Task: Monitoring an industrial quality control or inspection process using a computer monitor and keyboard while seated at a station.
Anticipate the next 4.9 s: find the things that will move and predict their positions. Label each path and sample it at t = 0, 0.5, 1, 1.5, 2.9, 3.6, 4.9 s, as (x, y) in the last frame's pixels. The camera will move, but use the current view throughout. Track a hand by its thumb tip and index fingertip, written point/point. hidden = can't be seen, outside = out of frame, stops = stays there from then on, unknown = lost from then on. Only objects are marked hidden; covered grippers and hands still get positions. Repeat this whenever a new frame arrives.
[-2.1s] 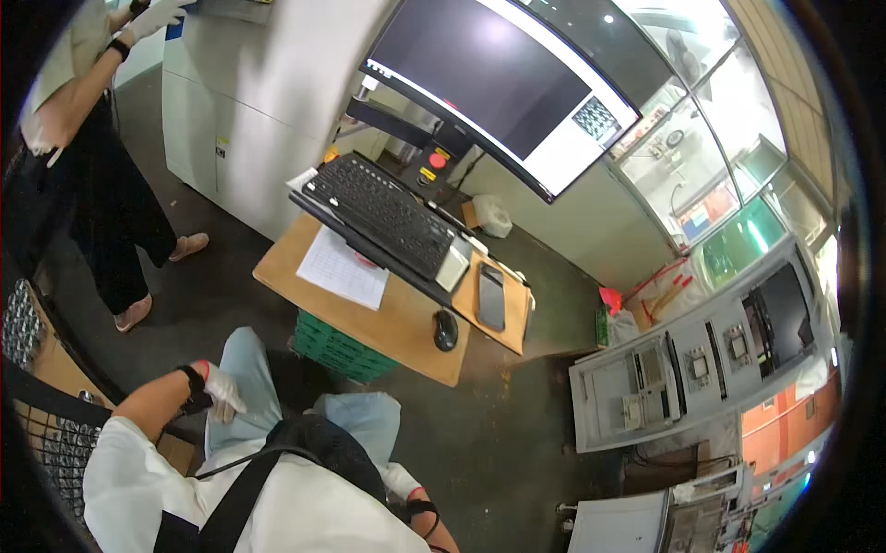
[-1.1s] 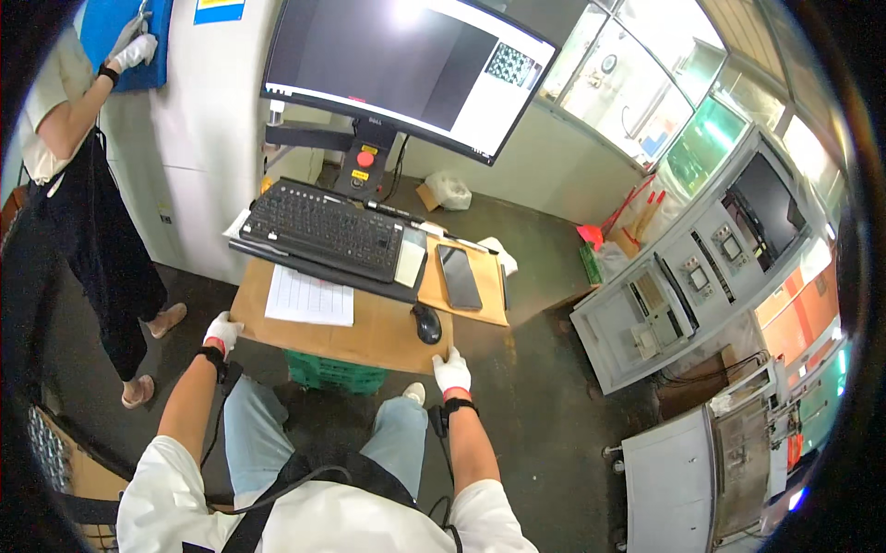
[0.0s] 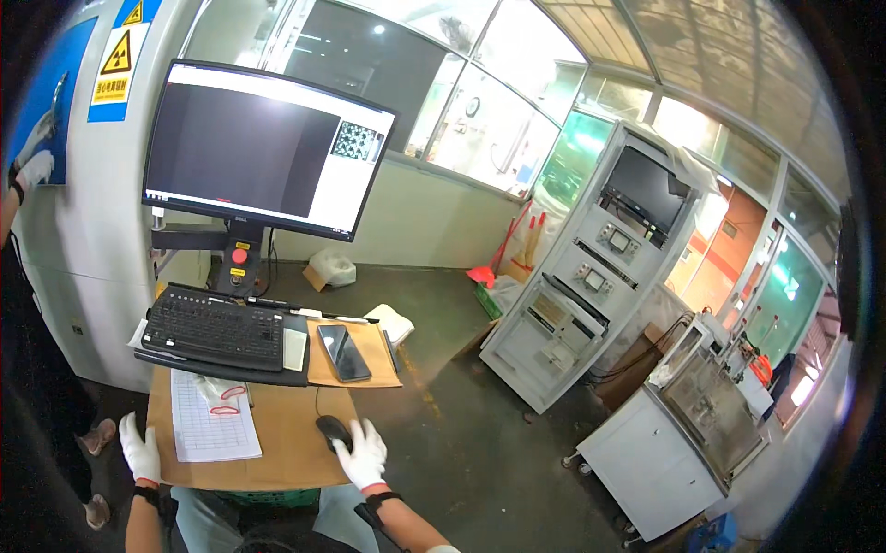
left hand: (146, 434)/(130, 414) (177, 439)/(168, 429) (178, 439)/(173, 433) (179, 438)/(173, 434) (191, 437)/(185, 436) (181, 443)/(176, 438) (180, 442)/(175, 437)
right hand: (334, 442)/(354, 421) (322, 443)/(329, 420) (324, 444)/(328, 423) (328, 443)/(334, 420) (334, 443)/(340, 417) (330, 444)/(333, 421) (329, 444)/(327, 426)

